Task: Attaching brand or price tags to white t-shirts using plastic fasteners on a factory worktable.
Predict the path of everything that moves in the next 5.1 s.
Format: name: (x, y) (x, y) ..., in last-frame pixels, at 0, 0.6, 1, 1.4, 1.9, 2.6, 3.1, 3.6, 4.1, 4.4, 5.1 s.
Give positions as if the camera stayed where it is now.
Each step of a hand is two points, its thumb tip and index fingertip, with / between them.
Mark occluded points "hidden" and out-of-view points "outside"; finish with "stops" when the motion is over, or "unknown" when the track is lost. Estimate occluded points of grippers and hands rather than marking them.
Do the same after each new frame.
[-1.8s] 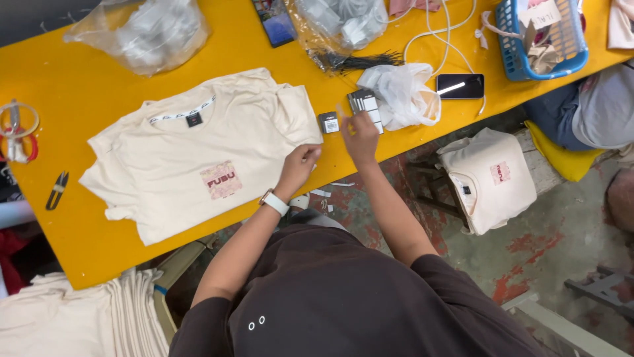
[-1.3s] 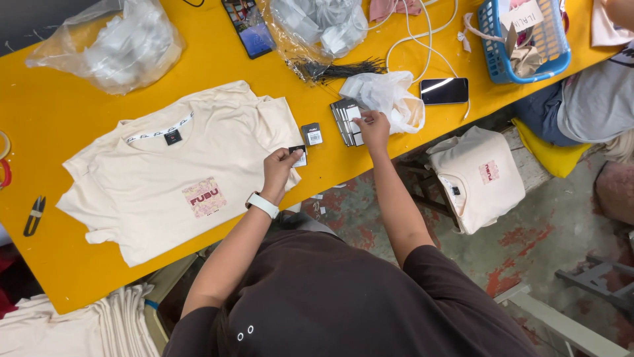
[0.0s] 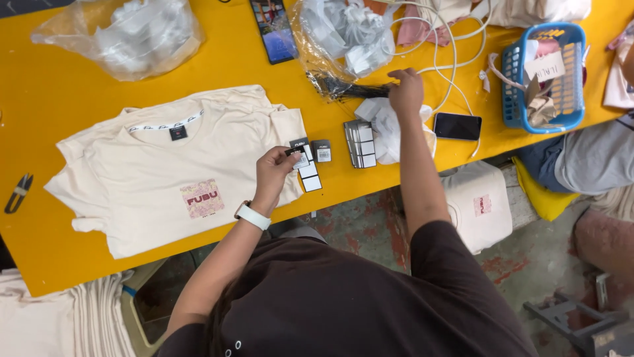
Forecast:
cream FUBU t-shirt: (183, 177) (183, 177) (183, 177) (183, 177) (183, 177) (183, 177) (183, 177) (183, 177) (183, 177) (183, 177) (201, 167)
black and white hang tags: (305, 166) (274, 174) (266, 189) (261, 201) (211, 226) (130, 232) (119, 203) (123, 191) (94, 206) (158, 202) (158, 179)
thin black string fastener: hidden (390, 81) (402, 59) (394, 72) (249, 177) (182, 184) (177, 178) (184, 176) (199, 185) (204, 147) (212, 141)
left hand: (299, 156)/(296, 154) (277, 159)/(267, 153) (273, 167)/(260, 166) (269, 173)/(255, 170) (236, 184)/(225, 183) (176, 194)/(166, 193) (170, 186)/(159, 183) (168, 181)/(161, 178) (177, 188)/(175, 191) (188, 179)/(182, 177) (189, 135)/(189, 138)
right hand: (390, 88)/(387, 80) (403, 63)/(407, 61) (424, 53)/(426, 57) (392, 73)/(391, 65) (244, 184)/(248, 173) (176, 185)/(180, 186) (171, 177)/(173, 177) (173, 174)/(174, 173) (190, 180)/(186, 178) (198, 124)/(204, 121) (207, 136)/(201, 131)

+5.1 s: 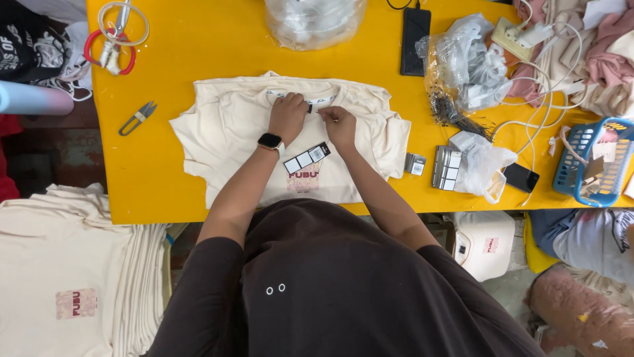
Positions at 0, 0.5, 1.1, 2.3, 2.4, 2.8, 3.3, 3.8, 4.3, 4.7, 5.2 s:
cream FUBU t-shirt: (297, 141) (299, 138) (299, 138) (304, 146) (305, 144) (301, 143) (301, 143) (305, 138) (322, 121) (254, 266) outside
thin black string fastener: (323, 121) (323, 115) (321, 118) (311, 112) (304, 109) (298, 109) (299, 118) (300, 112) hidden hidden hidden
left hand: (305, 109)/(303, 111) (307, 107)/(305, 110) (309, 111)/(308, 111) (316, 128)/(317, 127) (302, 116)/(303, 115) (294, 112)/(297, 111) (298, 117)/(301, 122) (196, 194)/(193, 197) (141, 233)/(141, 234) outside outside
right hand: (323, 115)/(320, 109) (322, 110)/(322, 103) (320, 114)/(320, 94) (297, 94)/(297, 90) (299, 95)/(299, 91) (300, 106)/(299, 106) (300, 115)/(300, 119) (389, 185)/(397, 187) (501, 150)/(497, 150) (284, 207)/(284, 196) outside

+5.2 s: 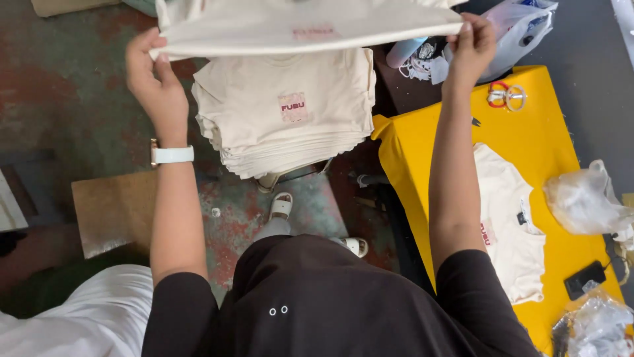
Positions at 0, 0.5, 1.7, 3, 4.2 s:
cream FUBU t-shirt: (309, 25) (295, 90) stops
black and white hang tags: hidden hidden (515, 335) (522, 314) (568, 320)
left hand: (157, 59)/(155, 34) (255, 170)/(257, 159) (513, 331)/(505, 325) (531, 310)/(528, 304) (577, 319)/(588, 312)
right hand: (465, 25)/(462, 20) (360, 187)/(367, 176) (517, 343)/(517, 341) outside outside

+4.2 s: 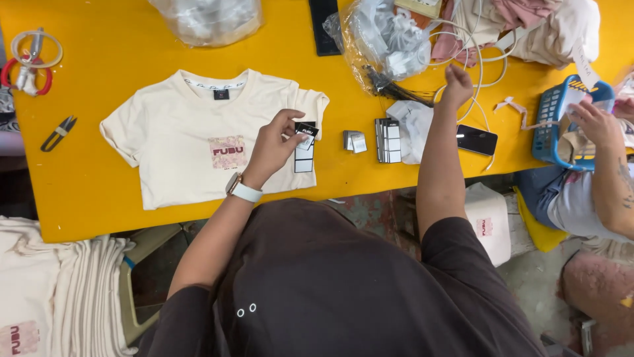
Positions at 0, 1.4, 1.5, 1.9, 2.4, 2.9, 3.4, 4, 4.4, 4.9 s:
black and white hang tags: (304, 147) (274, 153) (269, 153) (250, 150) (233, 150) (221, 149) (223, 154) (237, 172) (250, 197) (332, 172)
thin black string fastener: (436, 84) (293, 134) (283, 133) (262, 134) (258, 157) (250, 117) (251, 126) (270, 149) (289, 167) (350, 121)
left hand: (306, 137)/(302, 118) (271, 138)/(263, 127) (267, 138)/(259, 127) (252, 140)/(247, 130) (243, 163)/(248, 155) (221, 136)/(215, 126) (226, 140)/(218, 130) (239, 158)/(239, 146) (257, 182)/(263, 171) (334, 159)/(338, 150)
right hand: (452, 68)/(457, 65) (298, 134)/(295, 132) (286, 135)/(283, 133) (257, 134)/(254, 135) (252, 157)/(248, 157) (249, 91)/(249, 91) (255, 109)/(256, 102) (276, 141)/(280, 135) (300, 161)/(304, 158) (356, 114)/(355, 111)

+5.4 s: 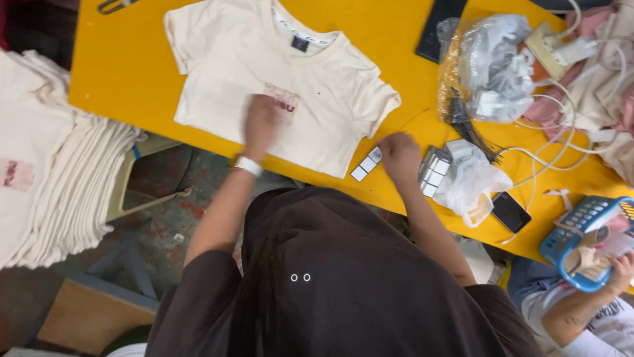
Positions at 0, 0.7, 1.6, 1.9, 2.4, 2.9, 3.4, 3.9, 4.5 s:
cream FUBU t-shirt: (282, 89) (283, 82) (196, 211) (195, 220) (251, 86) (274, 87) stops
left hand: (268, 112)/(273, 105) (183, 91)/(180, 89) (59, 211)/(47, 195) outside outside (152, 114)/(160, 105) (228, 103)/(233, 98) (235, 93)/(224, 96) (349, 66)/(347, 55)
right hand: (384, 143)/(387, 142) (368, 146)/(378, 148) (316, 202)/(315, 197) (349, 222)/(352, 215) (423, 149)/(450, 140) (357, 166)/(362, 161) (393, 138)/(409, 133) (517, 102)/(523, 95) (503, 125)/(509, 119)

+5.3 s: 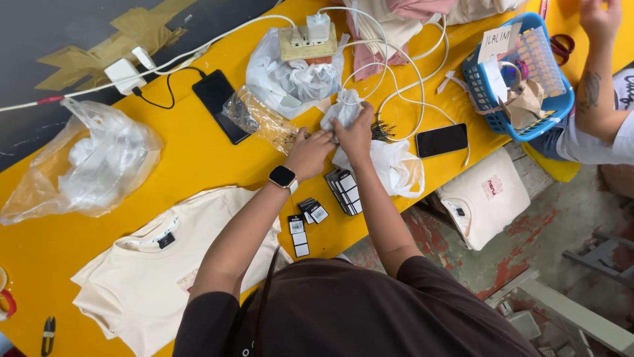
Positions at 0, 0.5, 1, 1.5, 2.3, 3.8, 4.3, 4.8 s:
small knotted plastic bag of tags: (344, 113) (352, 124) (328, 136) (233, 192) (232, 198) (232, 204) stops
left hand: (323, 154)/(333, 148) (325, 135)/(319, 117) (325, 163)/(309, 129) (232, 199)/(222, 185) (223, 190)/(220, 192) (224, 196)/(225, 197) (224, 202)/(224, 202) (223, 208)/(221, 209)
right hand: (335, 119)/(363, 103) (358, 128)/(370, 112) (336, 144)/(347, 122) (244, 185)/(236, 180) (225, 188)/(222, 189) (230, 193)/(223, 192) (228, 195)/(225, 194) (235, 196)/(234, 195)

